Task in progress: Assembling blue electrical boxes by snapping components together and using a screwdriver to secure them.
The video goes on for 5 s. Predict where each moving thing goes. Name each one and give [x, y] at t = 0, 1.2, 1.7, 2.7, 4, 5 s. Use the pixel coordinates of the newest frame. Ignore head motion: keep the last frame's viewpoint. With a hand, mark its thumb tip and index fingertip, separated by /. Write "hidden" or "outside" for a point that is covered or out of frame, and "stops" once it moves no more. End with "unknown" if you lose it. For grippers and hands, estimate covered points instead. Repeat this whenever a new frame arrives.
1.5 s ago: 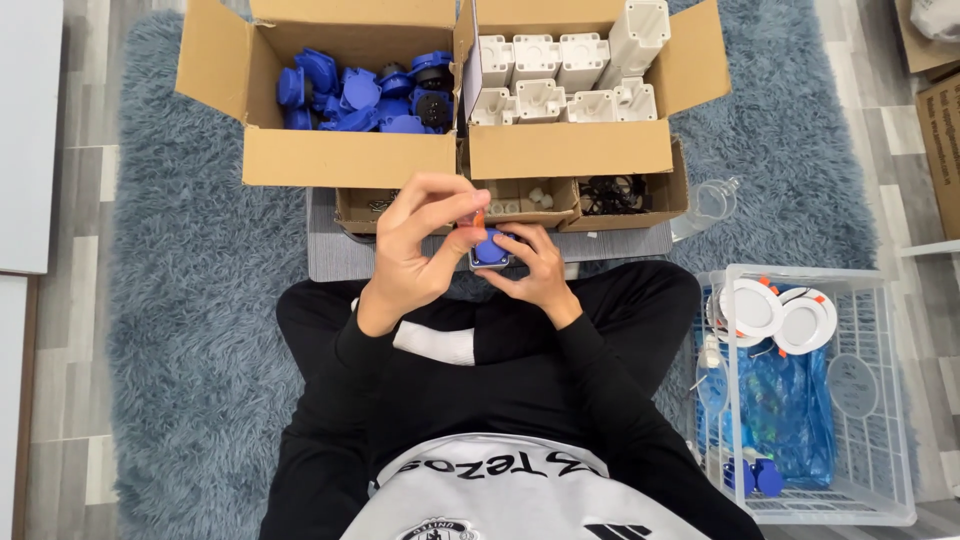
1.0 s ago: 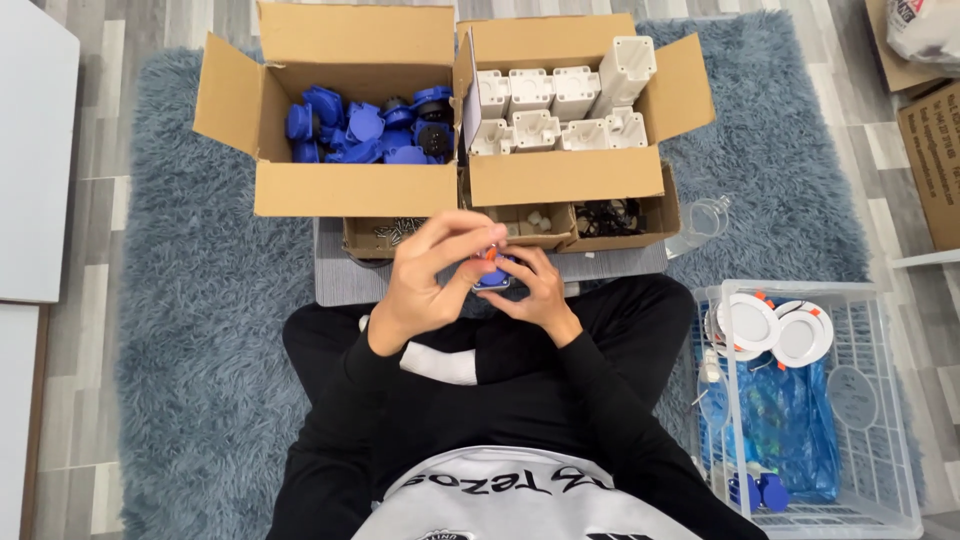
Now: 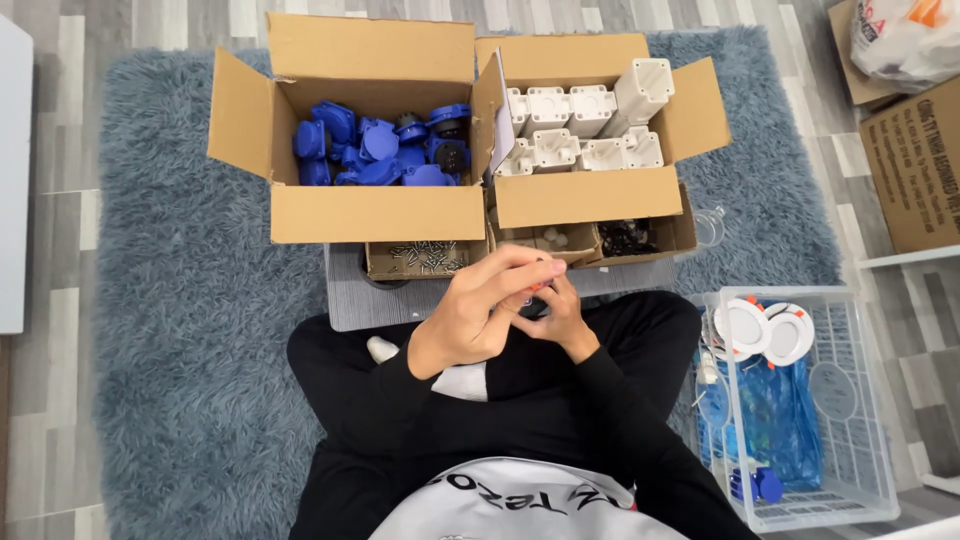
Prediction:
orange-handled screwdriver: [540, 285] [553, 276] [550, 267] [559, 261] [553, 270] [549, 270]
left hand: [529, 284]/[559, 267] [562, 287]/[568, 256] [547, 273]/[568, 247] [540, 267]/[570, 246] [550, 283]/[565, 253] [538, 274]/[566, 256]

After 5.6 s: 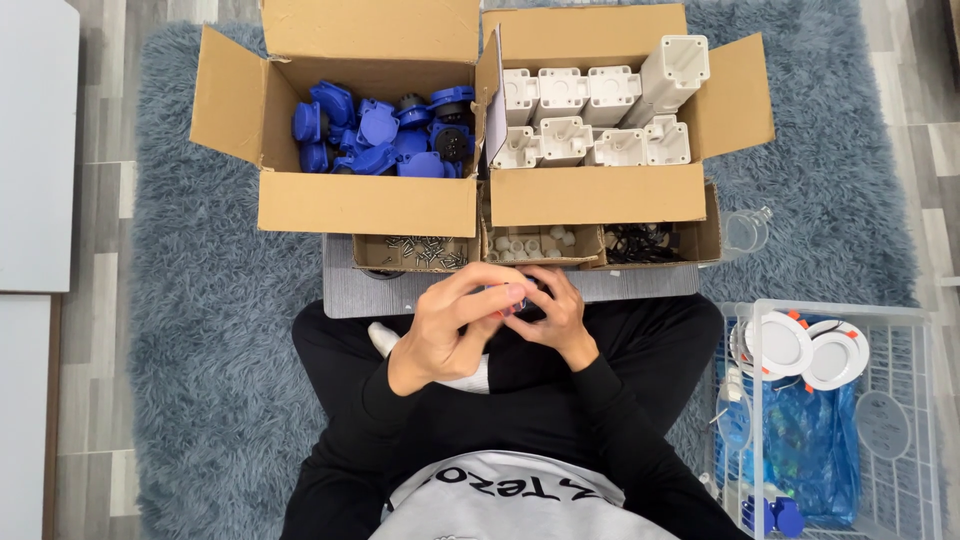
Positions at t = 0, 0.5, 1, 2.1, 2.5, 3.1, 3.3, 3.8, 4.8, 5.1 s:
blue and white electrical socket box: [516, 294] [512, 294] [514, 290] [517, 294] [511, 291] [508, 288] [512, 288] [510, 289] [508, 276] [506, 281]
orange-handled screwdriver: [510, 303] [510, 304] [507, 300] [508, 306] [508, 306] [510, 310] [507, 307] [512, 315] [395, 294] [360, 281]
left hand: [504, 312]/[528, 290] [513, 317]/[533, 287] [519, 321]/[524, 287] [499, 308]/[529, 289] [508, 315]/[529, 290] [517, 326]/[533, 294] [511, 317]/[524, 286] [498, 316]/[529, 290] [430, 303]/[367, 264] [375, 280]/[275, 290]

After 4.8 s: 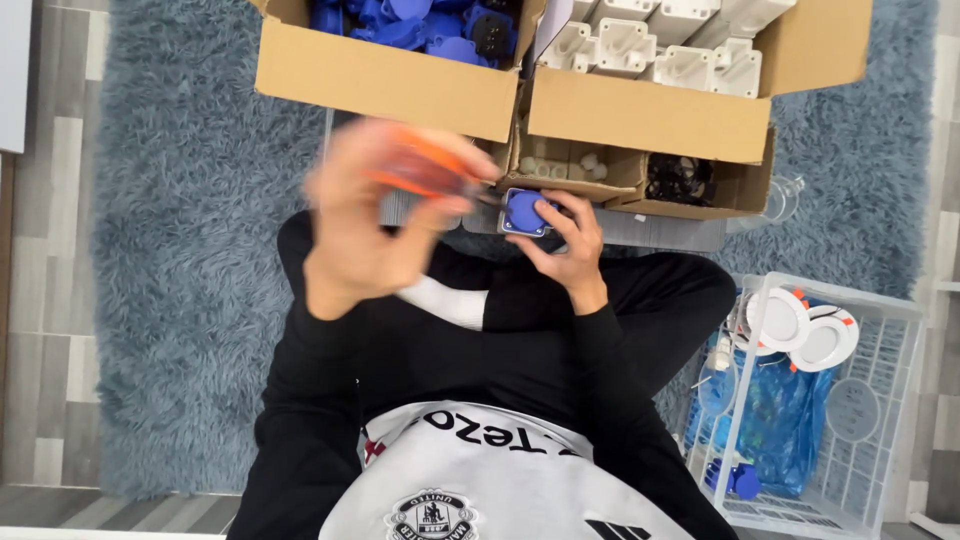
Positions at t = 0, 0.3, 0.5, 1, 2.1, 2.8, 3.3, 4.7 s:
blue and white electrical socket box: [525, 213] [525, 217] [524, 218] [525, 213] [528, 201] [528, 201] [528, 201] [529, 194]
orange-handled screwdriver: [435, 175] [383, 169] [402, 155] [367, 172] [407, 273] [402, 271] [407, 264] [346, 164]
left hand: [468, 200]/[415, 121] [398, 175]/[285, 156] [419, 155]/[354, 141] [390, 165]/[292, 185] [397, 274]/[291, 258] [394, 273]/[299, 255] [400, 265]/[296, 239] [376, 168]/[236, 121]
right hand: [511, 232]/[536, 202] [511, 234]/[536, 207] [508, 235]/[535, 208] [511, 229]/[535, 204] [536, 272]/[531, 254] [533, 269]/[534, 258] [529, 272]/[535, 268] [508, 206]/[513, 220]

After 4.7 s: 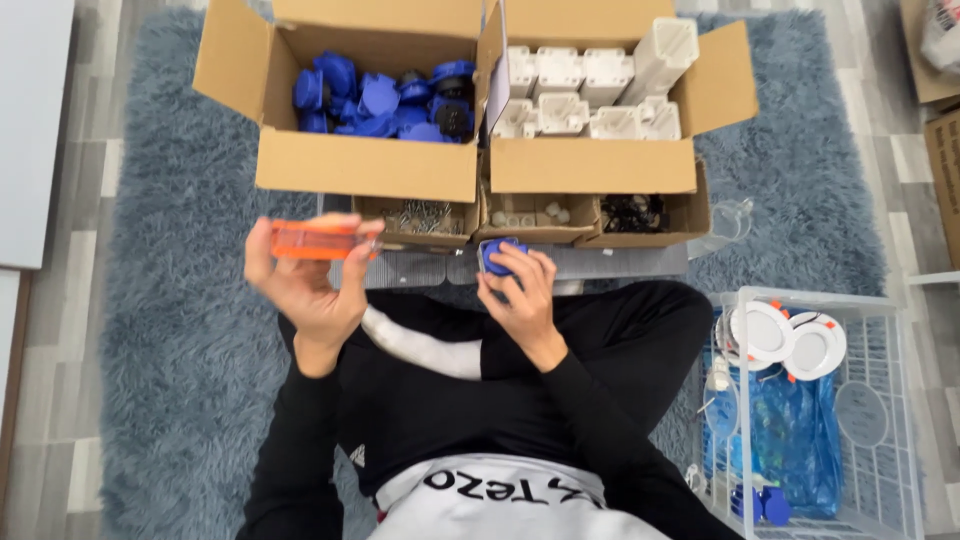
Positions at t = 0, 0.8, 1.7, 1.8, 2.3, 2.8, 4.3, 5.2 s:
orange-handled screwdriver: [342, 241] [430, 216] [476, 207] [483, 210] [483, 217] [486, 216] [492, 213] [484, 212]
left hand: [366, 244]/[257, 216] [447, 225]/[397, 167] [500, 208]/[491, 166] [491, 203]/[496, 162] [479, 208]/[498, 166] [490, 212]/[503, 166] [498, 212]/[513, 170] [510, 225]/[503, 171]

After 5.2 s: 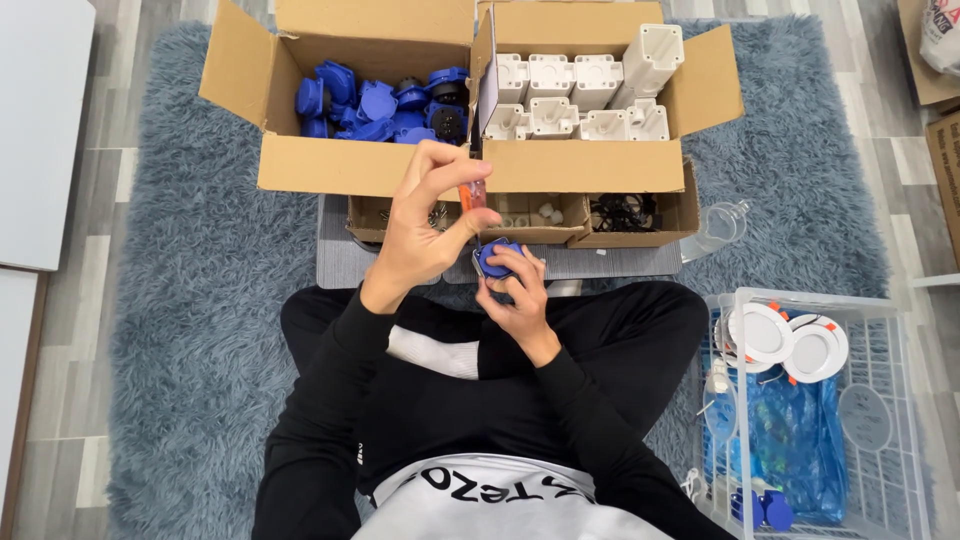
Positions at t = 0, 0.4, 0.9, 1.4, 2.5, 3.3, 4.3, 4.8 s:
orange-handled screwdriver: [474, 202] [478, 200] [470, 197] [467, 201] [469, 198] [471, 203] [434, 246] [457, 359]
left hand: [500, 215]/[492, 163] [495, 217]/[497, 157] [491, 207]/[488, 153] [496, 213]/[486, 163] [491, 205]/[491, 162] [497, 215]/[494, 163] [474, 261]/[434, 192] [453, 351]/[474, 355]
right hand: [483, 275]/[490, 286] [480, 275]/[488, 286] [481, 274]/[488, 284] [480, 274]/[487, 284] [479, 272]/[488, 283] [481, 273]/[489, 284] [482, 273]/[491, 285] [480, 276]/[509, 266]

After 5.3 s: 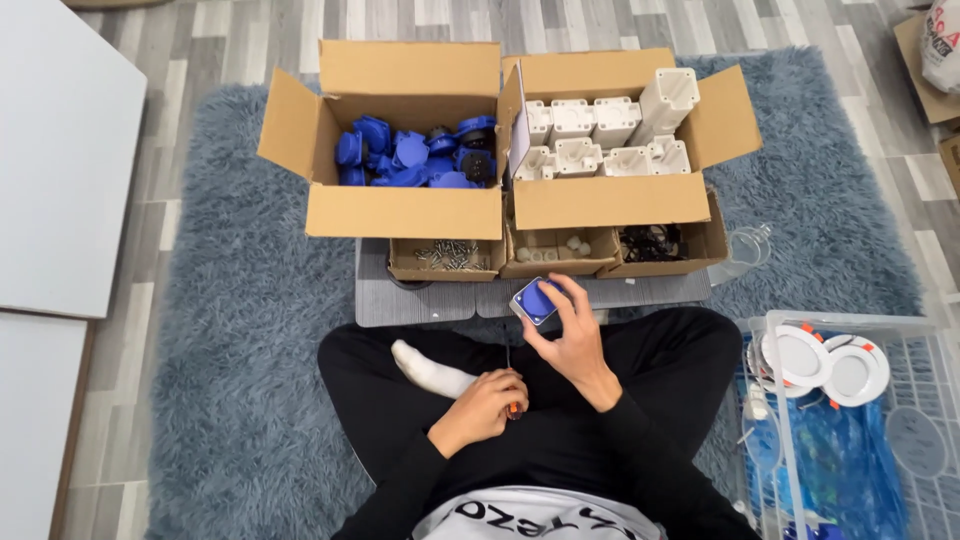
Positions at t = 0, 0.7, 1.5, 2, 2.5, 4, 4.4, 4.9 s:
blue and white electrical socket box: [537, 303] [515, 370] [518, 365] [529, 374] [538, 372] [536, 372] [531, 375] [544, 379]
left hand: [503, 410]/[519, 409] [484, 356]/[512, 338] [512, 374]/[506, 334] [493, 359]/[521, 344] [534, 399]/[527, 345] [537, 406]/[525, 347] [511, 361]/[529, 352] [546, 404]/[540, 359]
right hand: [528, 320]/[543, 283] [518, 389]/[520, 365] [525, 391]/[531, 352] [536, 398]/[536, 362] [552, 369]/[542, 348] [544, 385]/[545, 340] [533, 398]/[538, 355] [546, 371]/[540, 347]

